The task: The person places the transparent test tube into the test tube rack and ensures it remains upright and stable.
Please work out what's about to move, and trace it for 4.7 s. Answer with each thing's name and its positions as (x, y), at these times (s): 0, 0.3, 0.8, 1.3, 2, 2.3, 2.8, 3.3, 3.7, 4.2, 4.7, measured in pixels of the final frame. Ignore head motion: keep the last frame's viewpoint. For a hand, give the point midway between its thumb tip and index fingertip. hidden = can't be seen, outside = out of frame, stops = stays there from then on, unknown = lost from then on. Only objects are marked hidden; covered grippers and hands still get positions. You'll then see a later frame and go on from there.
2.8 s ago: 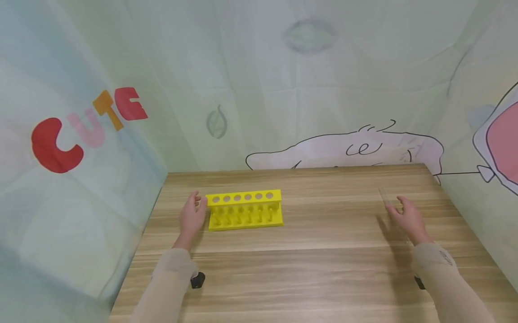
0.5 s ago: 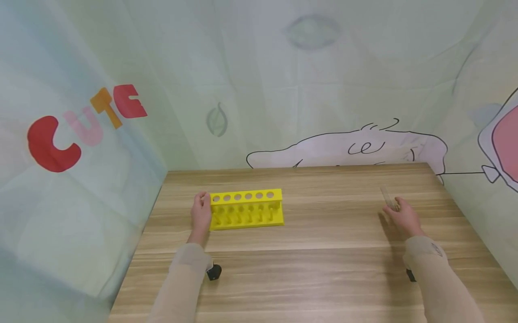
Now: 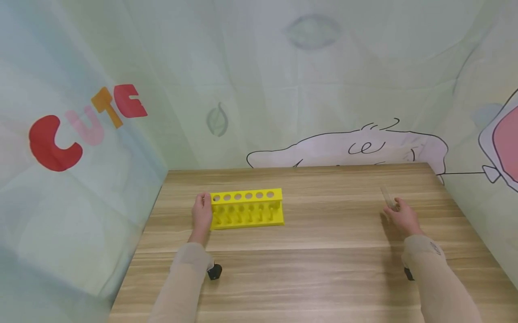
transparent test tube: (394, 212) (394, 212) (394, 212) (390, 210) (389, 210) (389, 210) (389, 210) (388, 210) (390, 208) (396, 202) (398, 201)

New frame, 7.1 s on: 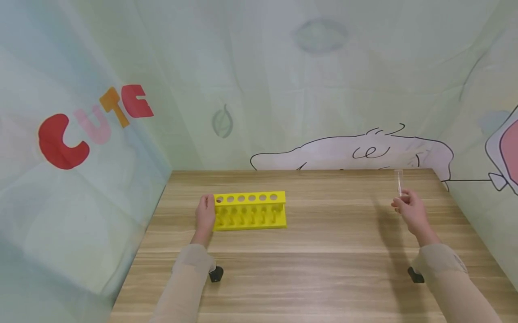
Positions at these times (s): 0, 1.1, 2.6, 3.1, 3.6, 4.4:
transparent test tube: (401, 199) (386, 195) (372, 191) (367, 187) (362, 184) (355, 182)
right hand: (385, 193) (369, 189) (354, 189) (349, 186) (345, 183) (338, 182)

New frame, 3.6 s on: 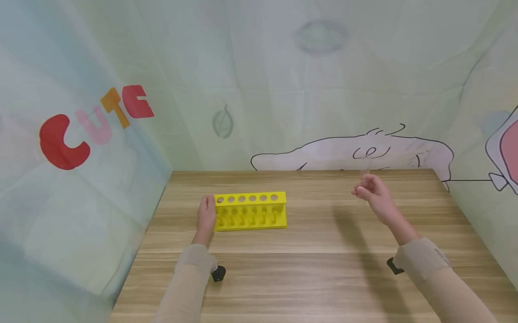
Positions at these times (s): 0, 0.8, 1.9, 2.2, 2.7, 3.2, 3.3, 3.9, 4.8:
transparent test tube: (363, 184) (356, 182) (343, 176) (341, 175) (337, 173) (331, 171) (330, 172) (323, 169) (315, 168)
right hand: (346, 183) (338, 182) (327, 178) (324, 177) (319, 176) (314, 172) (312, 172) (307, 171) (300, 170)

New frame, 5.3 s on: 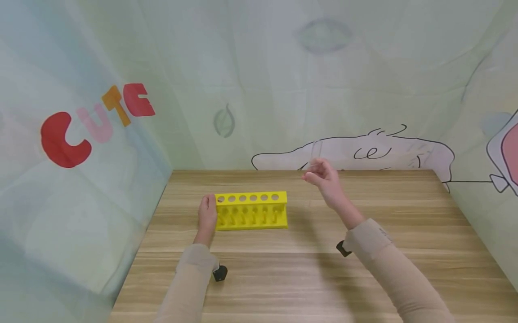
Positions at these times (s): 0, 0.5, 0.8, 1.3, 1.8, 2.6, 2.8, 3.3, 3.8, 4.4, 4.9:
transparent test tube: (312, 168) (308, 168) (306, 167) (302, 166) (300, 165) (296, 164) (294, 164) (291, 163) (288, 163) (285, 163) (282, 163)
right hand: (296, 169) (293, 170) (291, 169) (288, 167) (286, 165) (282, 165) (280, 165) (276, 164) (274, 163) (272, 164) (268, 163)

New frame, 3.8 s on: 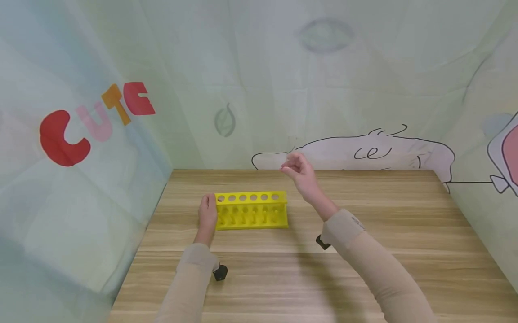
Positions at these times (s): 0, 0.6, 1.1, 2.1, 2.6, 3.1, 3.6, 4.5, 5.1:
transparent test tube: (288, 162) (286, 163) (282, 162) (279, 164) (279, 166) (278, 169) (278, 172) (276, 178) (275, 181)
right hand: (275, 163) (272, 163) (268, 162) (265, 163) (264, 164) (263, 167) (263, 170) (262, 174) (260, 178)

